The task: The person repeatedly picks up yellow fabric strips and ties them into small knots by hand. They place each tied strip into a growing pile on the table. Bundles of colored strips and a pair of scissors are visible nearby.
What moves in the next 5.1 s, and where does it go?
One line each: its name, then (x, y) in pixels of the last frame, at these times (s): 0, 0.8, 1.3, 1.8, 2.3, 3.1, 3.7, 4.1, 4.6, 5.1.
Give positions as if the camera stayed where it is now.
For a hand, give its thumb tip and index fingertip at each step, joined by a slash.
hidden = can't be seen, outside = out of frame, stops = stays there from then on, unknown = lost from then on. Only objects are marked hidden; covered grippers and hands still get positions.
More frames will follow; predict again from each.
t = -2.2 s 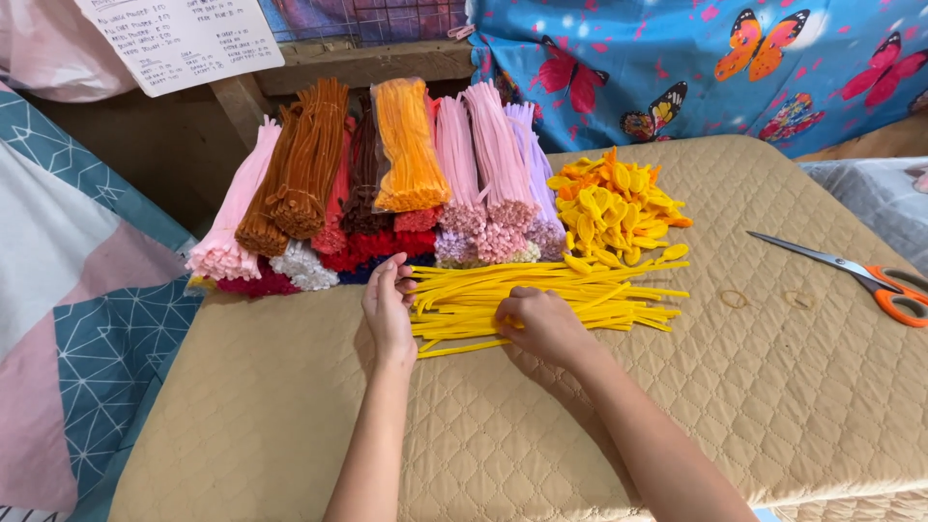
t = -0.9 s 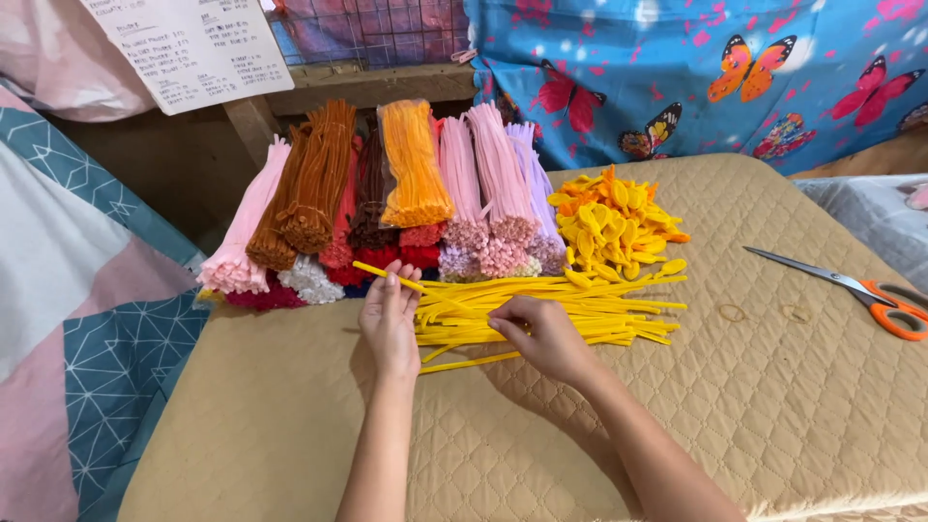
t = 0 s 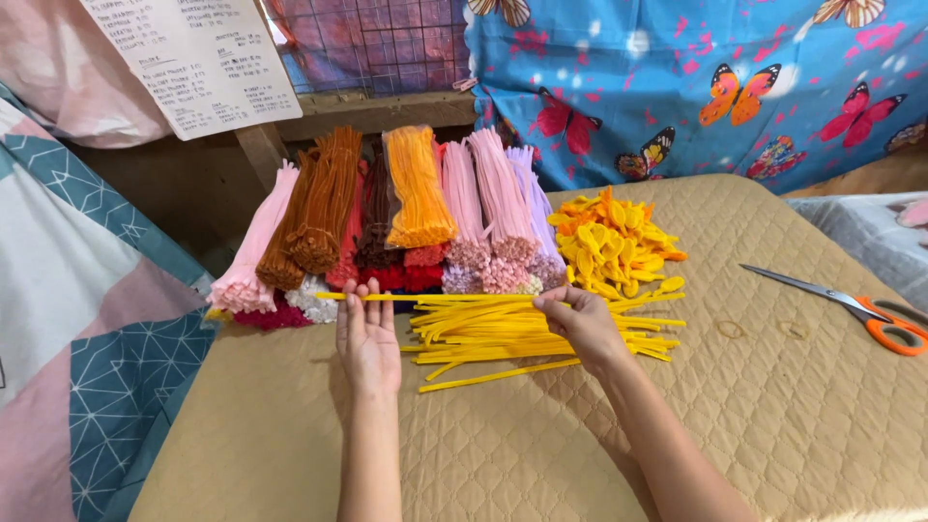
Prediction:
yellow pipe cleaner: (439, 297) (511, 300) (517, 366) (519, 375) (516, 378) (447, 335) (448, 331) (476, 365) (503, 313) (502, 317)
left hand: (351, 299)/(351, 282) (428, 300)/(437, 283) (491, 320)/(496, 308) (499, 320)/(503, 306) (502, 321)/(512, 312) (407, 313)/(416, 299) (412, 307)/(420, 293) (470, 312)/(470, 294) (496, 315)/(495, 311) (493, 315)/(496, 314)
right hand: (536, 305)/(537, 303) (604, 269)/(612, 272) (518, 314)/(536, 288) (503, 329)/(521, 303) (505, 333)/(520, 311) (483, 348)/(491, 327) (476, 369)/(482, 353) (486, 355)/(488, 357) (504, 310)/(505, 317) (500, 312)/(502, 325)

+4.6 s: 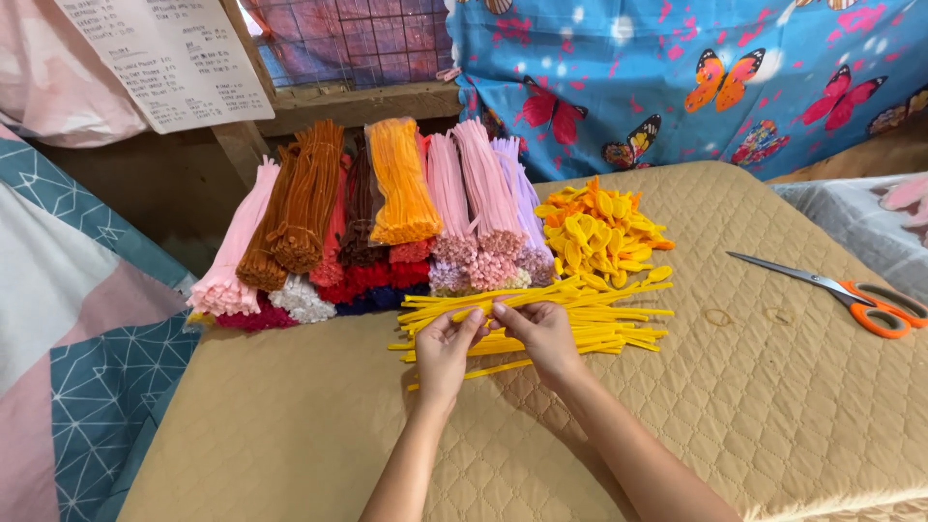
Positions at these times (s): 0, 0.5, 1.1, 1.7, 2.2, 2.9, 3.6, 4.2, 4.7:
yellow pipe cleaner: (490, 309) (489, 313) (502, 328) (487, 323) (490, 309) (508, 345) (500, 318) (504, 300) (498, 337)
left hand: (483, 311)/(482, 307) (480, 312)/(483, 310) (482, 320)/(487, 328) (475, 322)/(482, 322) (470, 322)/(479, 327) (489, 334)/(488, 333) (479, 334)/(487, 333) (474, 321)/(467, 297) (489, 340)/(481, 337)
right hand: (491, 306)/(492, 313) (487, 308)/(490, 321) (492, 327)/(488, 322) (490, 327)/(494, 328) (499, 329)/(483, 328) (499, 330)/(511, 346) (494, 328)/(502, 334) (505, 312)/(505, 321) (506, 325)/(509, 331)

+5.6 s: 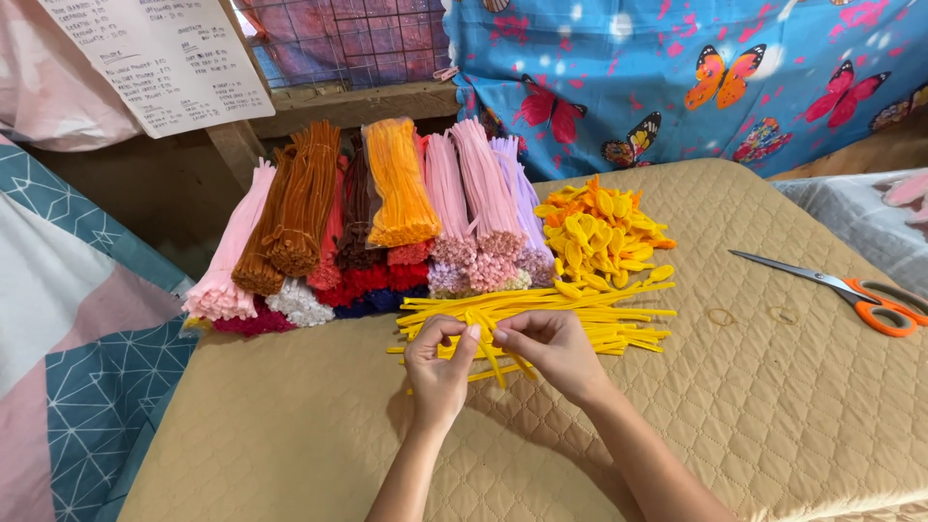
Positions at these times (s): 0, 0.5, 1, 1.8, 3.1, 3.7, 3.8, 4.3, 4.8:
yellow pipe cleaner: (486, 338) (489, 341) (499, 433) (476, 305) (504, 348) (496, 338) (494, 336) (508, 333) (516, 342)
left hand: (476, 327)/(476, 338) (479, 328)/(482, 335) (501, 431)/(498, 428) (478, 315)/(474, 316) (503, 354)/(501, 354) (493, 348)/(493, 348) (496, 348)/(496, 349) (504, 345)/(500, 350) (518, 355)/(509, 362)
right hand: (496, 338)/(494, 331) (489, 342)/(490, 340) (516, 426)/(524, 428) (519, 283)/(523, 277) (509, 343)/(504, 343) (500, 343)/(501, 326) (498, 339)/(494, 334) (510, 310)/(509, 314) (527, 303)/(523, 308)

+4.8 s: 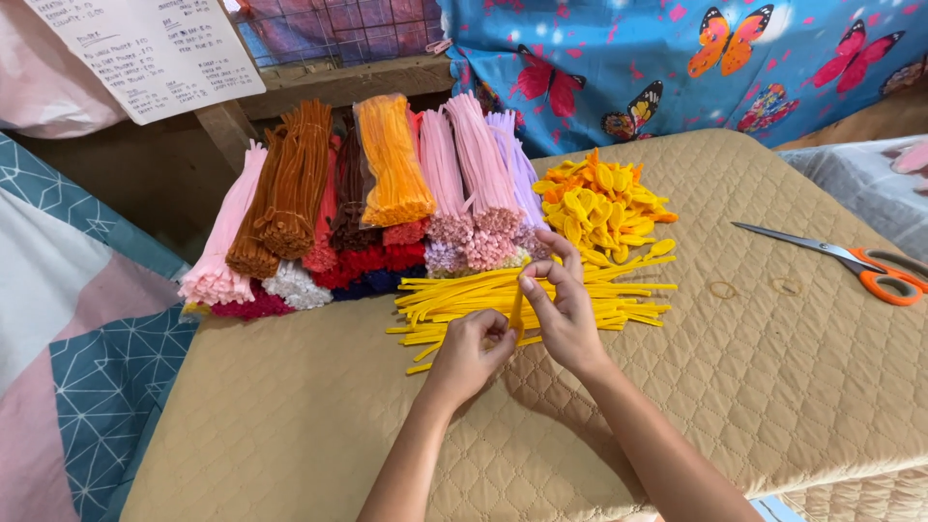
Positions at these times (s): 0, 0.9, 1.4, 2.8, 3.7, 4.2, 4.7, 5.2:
yellow pipe cleaner: (515, 319) (487, 305) (497, 320) (478, 299) (473, 302) (483, 308) (478, 306) (493, 297)
left hand: (517, 332)/(508, 339) (502, 320)/(500, 331) (510, 332)/(503, 346) (465, 297)/(473, 311) (466, 299)/(477, 295) (477, 305)/(484, 309) (478, 308)/(486, 313) (489, 301)/(482, 285)
right hand: (525, 280)/(521, 285) (499, 310)/(498, 305) (524, 298)/(533, 313) (493, 314)/(492, 314) (490, 306)/(484, 306) (496, 313)/(497, 320) (490, 311)/(494, 323) (501, 301)/(500, 305)

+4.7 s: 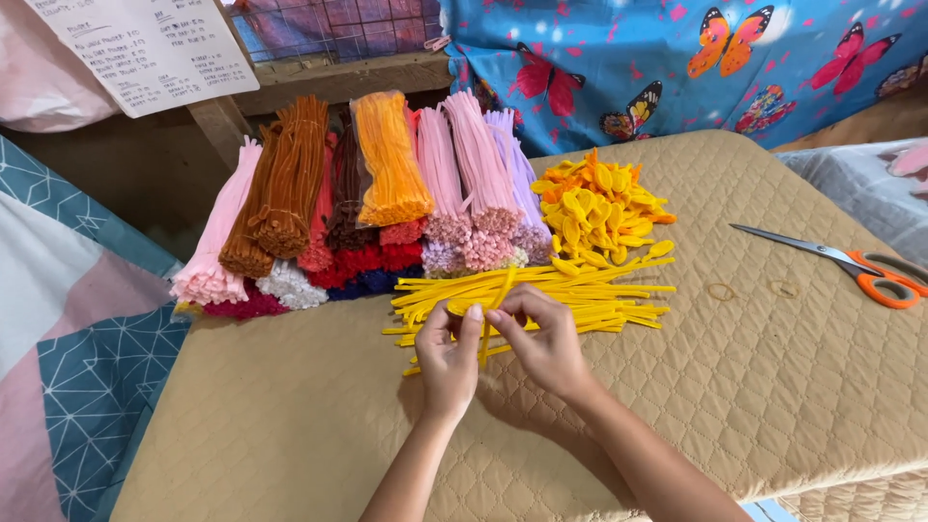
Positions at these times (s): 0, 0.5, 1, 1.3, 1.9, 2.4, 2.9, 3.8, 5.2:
yellow pipe cleaner: (477, 307) (492, 298) (482, 346) (496, 339) (509, 320) (490, 307) (484, 298) (476, 311) (470, 304)
left hand: (476, 310)/(485, 315) (488, 303)/(480, 287) (401, 276)/(399, 270) (473, 314)/(472, 312) (503, 335)/(503, 336) (489, 324)/(484, 329) (487, 313)/(486, 319) (488, 304)/(496, 315) (480, 301)/(488, 321)
right hand: (489, 313)/(493, 325) (500, 303)/(499, 307) (490, 334)/(496, 342) (508, 326)/(508, 332) (519, 307)/(515, 314) (526, 302)/(518, 297) (490, 317)/(491, 308) (488, 321)/(492, 309) (501, 314)/(483, 311)

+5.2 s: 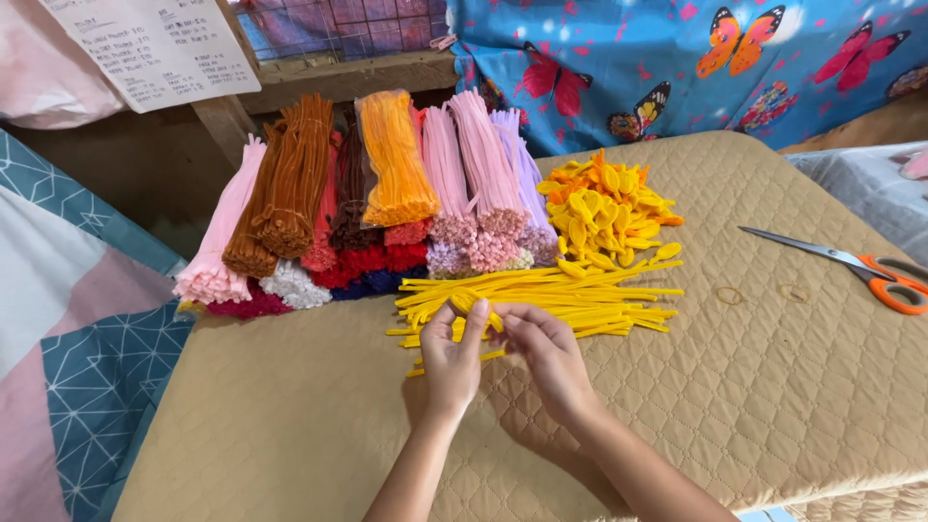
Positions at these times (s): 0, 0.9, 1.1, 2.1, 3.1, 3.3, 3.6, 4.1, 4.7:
left hand: (484, 304)/(492, 325) (479, 307)/(486, 311) (477, 308)/(484, 307) (487, 310)/(493, 320) (484, 310)/(492, 312) (484, 309)/(494, 312) (489, 313)/(498, 319) (488, 311)/(496, 317) (480, 302)/(487, 321)
right hand: (506, 317)/(487, 314) (499, 327)/(493, 315) (498, 329)/(491, 314) (496, 334)/(492, 309) (498, 325)/(497, 314) (504, 321)/(499, 335) (504, 326)/(503, 344) (503, 329)/(499, 345) (504, 329)/(494, 342)

